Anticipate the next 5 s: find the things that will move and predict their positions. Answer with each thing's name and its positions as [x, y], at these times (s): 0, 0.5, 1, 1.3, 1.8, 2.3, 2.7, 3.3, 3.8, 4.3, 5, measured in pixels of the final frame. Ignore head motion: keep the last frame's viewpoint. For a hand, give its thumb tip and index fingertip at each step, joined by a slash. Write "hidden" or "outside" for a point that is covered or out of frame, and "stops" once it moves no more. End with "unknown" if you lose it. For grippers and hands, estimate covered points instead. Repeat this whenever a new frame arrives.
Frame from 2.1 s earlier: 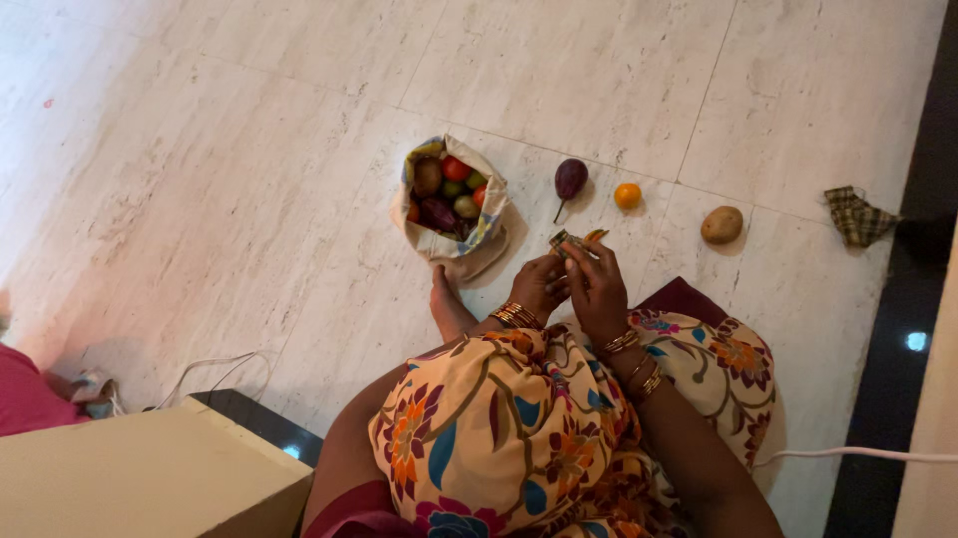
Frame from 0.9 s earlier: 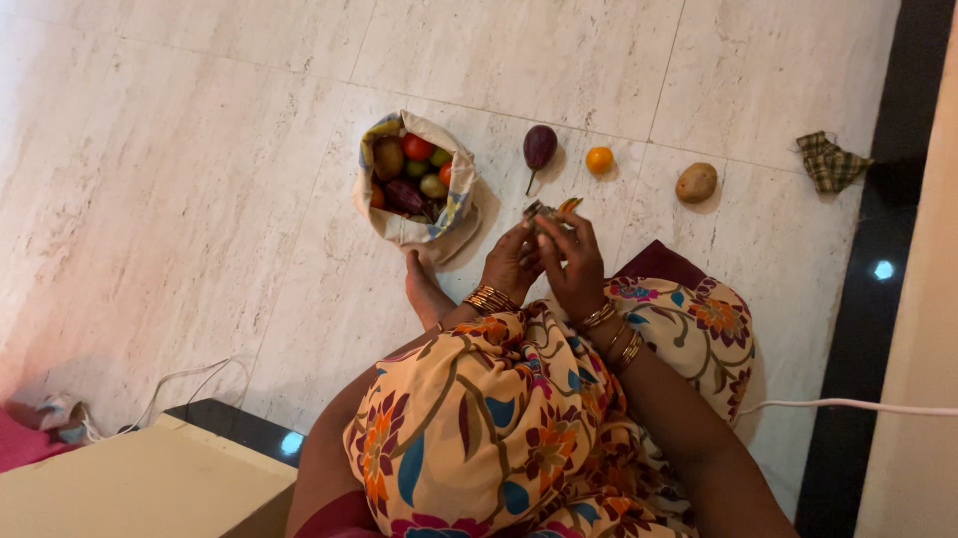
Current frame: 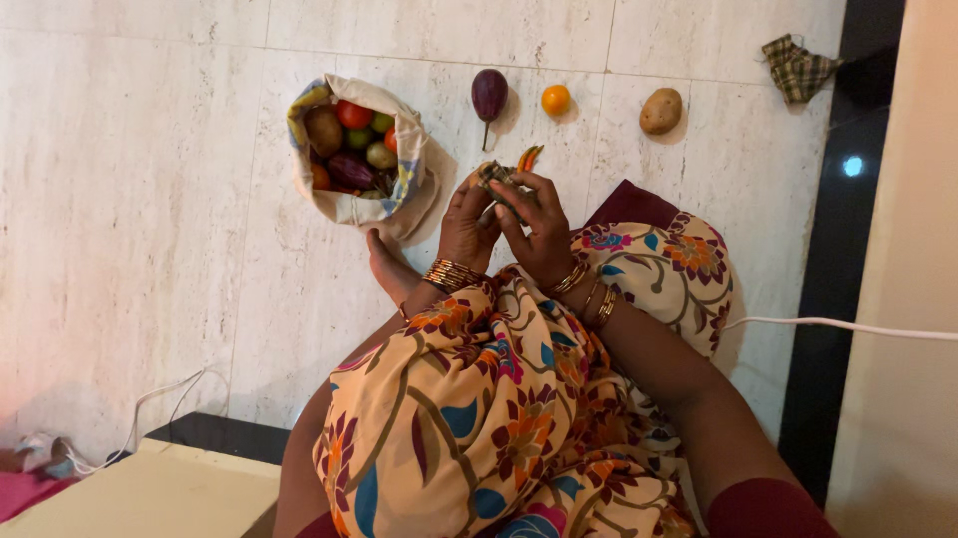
small potato: [479, 181] [511, 190] [480, 178] [500, 192] [497, 183] [483, 185] [508, 194] [502, 189] [498, 186] [494, 183] [488, 178]
green checked cloth: [495, 175] [524, 193] [499, 178] [508, 171] [519, 186] [506, 178] [526, 192] [503, 182] [515, 187] [497, 177] [508, 178]
left hand: [481, 182]/[485, 172] [504, 200]/[495, 194] [485, 183]/[487, 167] [494, 196]/[502, 202] [489, 188]/[489, 192] [479, 187]/[480, 187] [499, 197]/[491, 196] [476, 183]/[487, 189] [487, 191]/[486, 191] [473, 190]/[483, 174] [483, 183]/[489, 177]
right hand: [500, 209]/[497, 182] [529, 174]/[509, 176] [504, 210]/[499, 185] [516, 195]/[510, 173] [527, 183]/[515, 170] [508, 206]/[503, 180] [532, 175]/[512, 177] [503, 212]/[498, 187] [521, 175]/[501, 172] [498, 210]/[490, 183] [518, 180]/[507, 161]

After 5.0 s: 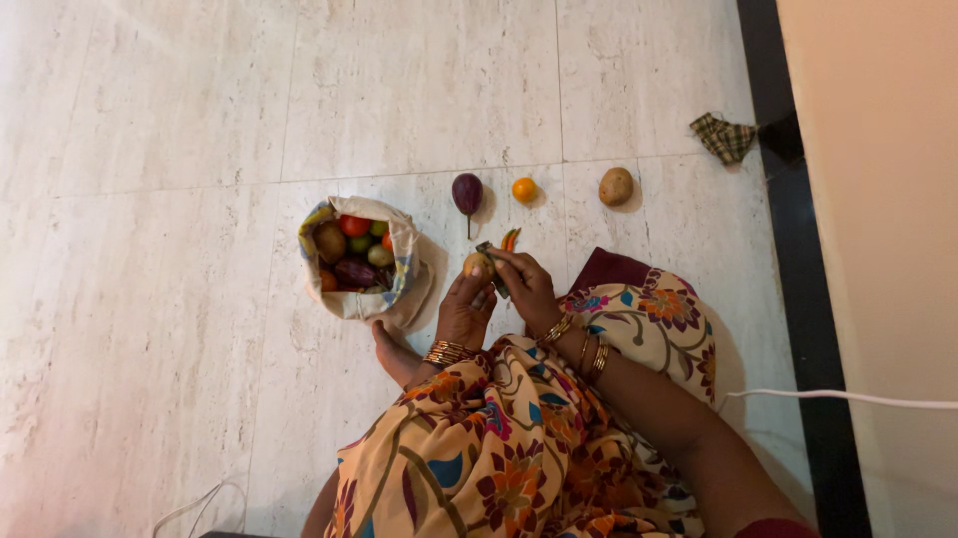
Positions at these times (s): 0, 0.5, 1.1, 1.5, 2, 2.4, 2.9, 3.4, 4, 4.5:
green checked cloth: [493, 263] [479, 258] [486, 253] [472, 266] [483, 252] [483, 255] [479, 252] [490, 264] [479, 254] [489, 252]
right hand: [500, 264]/[490, 250] [487, 282]/[479, 260] [495, 267]/[488, 250] [480, 294]/[475, 265] [493, 272]/[486, 254] [494, 277]/[487, 257] [489, 273]/[482, 252] [499, 264]/[491, 250] [484, 279]/[477, 254] [501, 260]/[490, 249]

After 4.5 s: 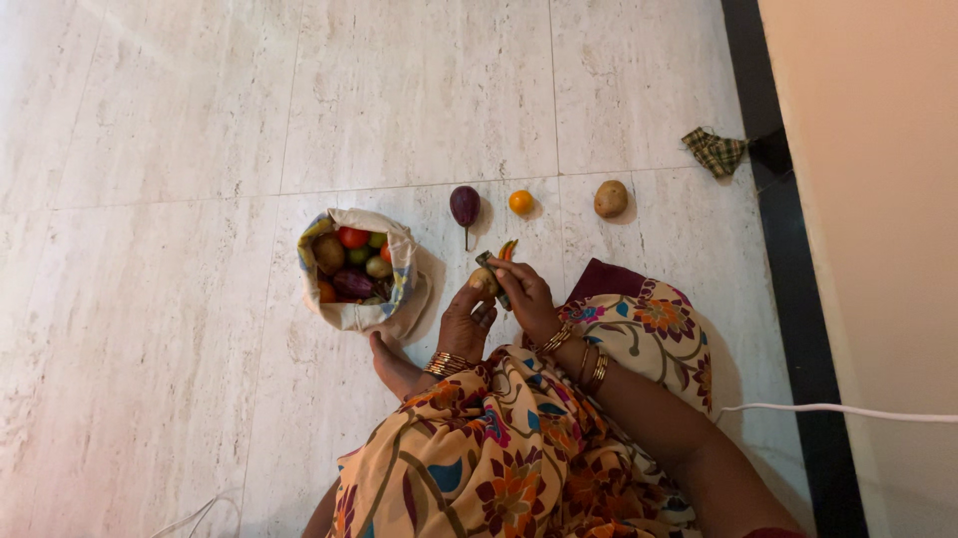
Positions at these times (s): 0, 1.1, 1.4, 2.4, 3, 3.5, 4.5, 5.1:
green checked cloth: [489, 265] [486, 264] [468, 274] [470, 270] [482, 260] [468, 268] stops
left hand: [474, 284]/[481, 277] [466, 281]/[481, 282] [455, 283]/[472, 283] [450, 280]/[465, 273] [468, 283]/[483, 281] [453, 283]/[467, 278] [451, 280]/[467, 278] [465, 286]/[479, 283]
right hand: [501, 272]/[490, 263] [497, 276]/[486, 264] [479, 302]/[470, 278] [481, 292]/[473, 270] [496, 268]/[484, 260] [477, 297]/[469, 271] [480, 294]/[477, 267] [486, 273]/[477, 262]

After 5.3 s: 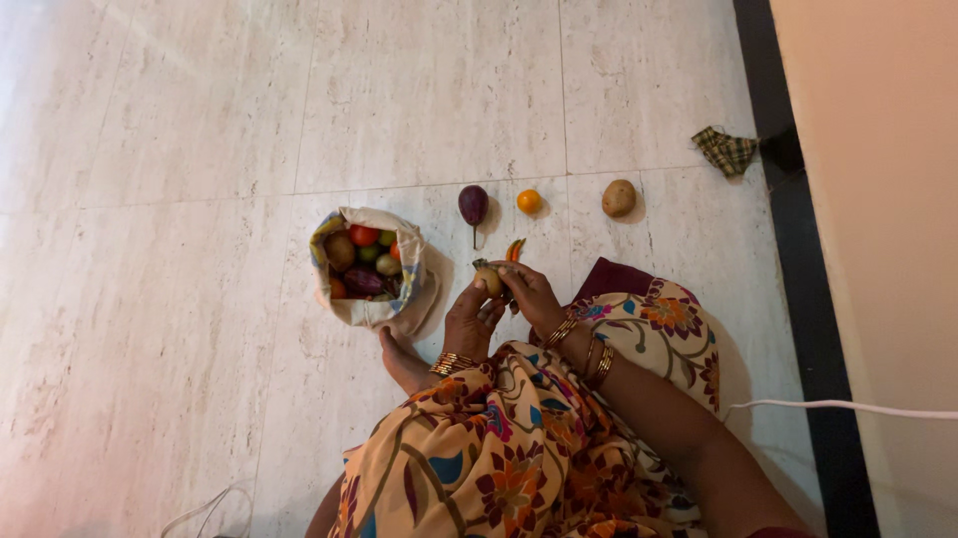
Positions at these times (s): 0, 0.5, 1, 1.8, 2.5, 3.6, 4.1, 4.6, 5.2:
small potato: [488, 281] [488, 283] [487, 284] [484, 281] [542, 206] [520, 243] [506, 241] [487, 227] [501, 248]
green checked cloth: [485, 266] [469, 272] [482, 261] [497, 269] [584, 224] [512, 227] [497, 229] [498, 238] [501, 228]
left hand: [474, 283]/[487, 279] [456, 279]/[469, 273] [473, 288]/[485, 285] [467, 284]/[480, 282] [536, 208]/[541, 198] [507, 245]/[522, 243] [499, 241]/[516, 242] [473, 232]/[489, 228] [488, 249]/[501, 241]
right hand: [505, 268]/[490, 266] [477, 304]/[470, 277] [498, 274]/[488, 265] [511, 295]/[505, 272] [597, 266]/[594, 231] [528, 240]/[522, 229] [507, 245]/[506, 221] [503, 243]/[504, 220] [509, 227]/[505, 223]

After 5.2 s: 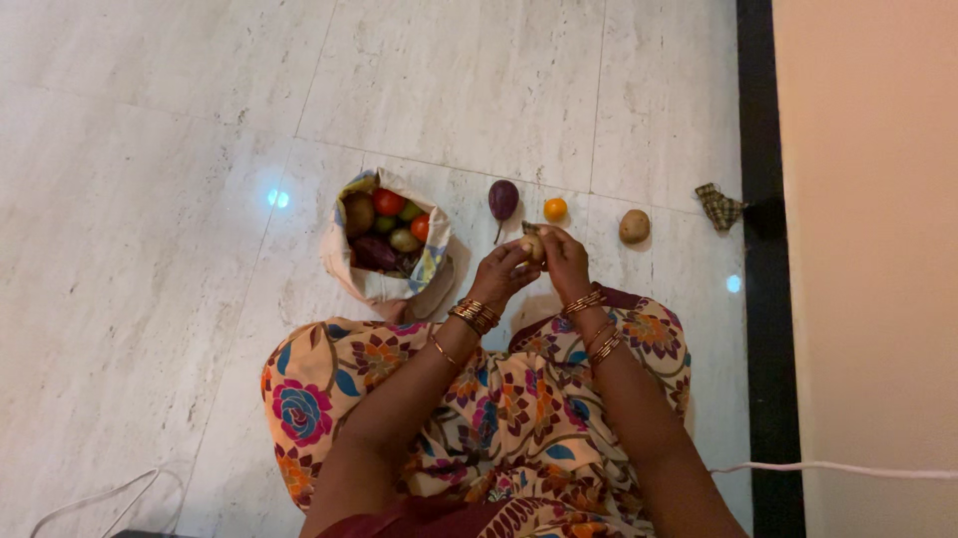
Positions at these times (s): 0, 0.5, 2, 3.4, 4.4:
small potato: [531, 248] [507, 227] [521, 244] [531, 247] [513, 237]
green checked cloth: [533, 230] [514, 225] [520, 225] stops
left hand: [524, 246]/[527, 243] [500, 230]/[503, 230] [519, 245]/[517, 243] [526, 250]/[523, 239] [514, 241]/[514, 237]
right hand: [544, 231]/[534, 227] [521, 247]/[520, 227] [529, 241]/[524, 224] [547, 231]/[532, 230] [527, 247]/[525, 226]

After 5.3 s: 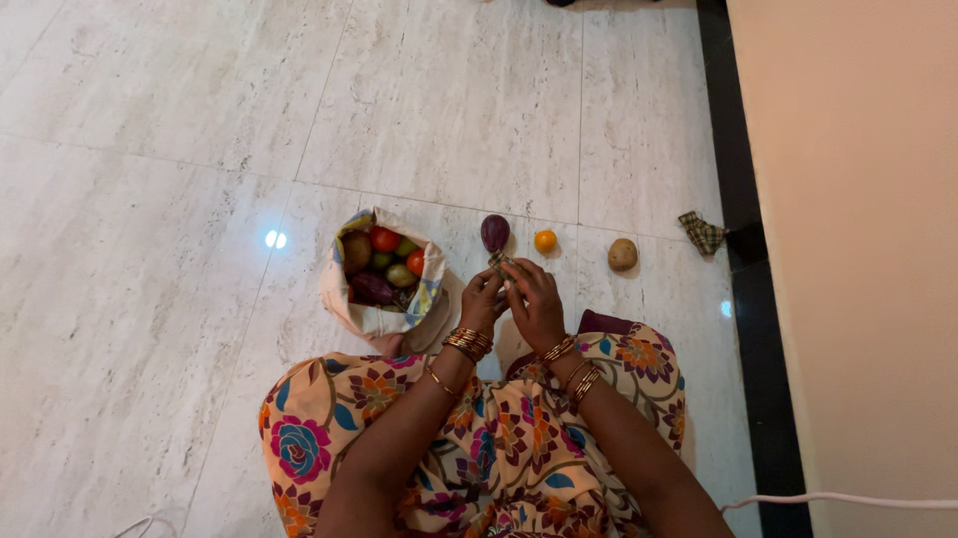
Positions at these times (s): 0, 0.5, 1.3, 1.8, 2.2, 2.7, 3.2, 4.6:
small potato: [508, 275] [509, 278] [514, 285] [517, 290] [485, 285] [518, 288] [496, 281] [508, 290]
green checked cloth: [500, 262] [513, 260] [516, 272] [519, 269] [509, 273] stops
left hand: [499, 273]/[501, 271] [505, 278]/[506, 275] [491, 277]/[500, 278] [510, 286]/[515, 290] [476, 279]/[485, 278] [513, 292]/[517, 292] [489, 280]/[495, 280] [502, 289]/[508, 288]
right hand: [508, 284]/[505, 262] [522, 273]/[518, 258] [525, 294]/[518, 273] [533, 277]/[528, 268] [517, 293]/[516, 273] [526, 286]/[524, 272] [525, 284]/[519, 267] [518, 288]/[515, 272]

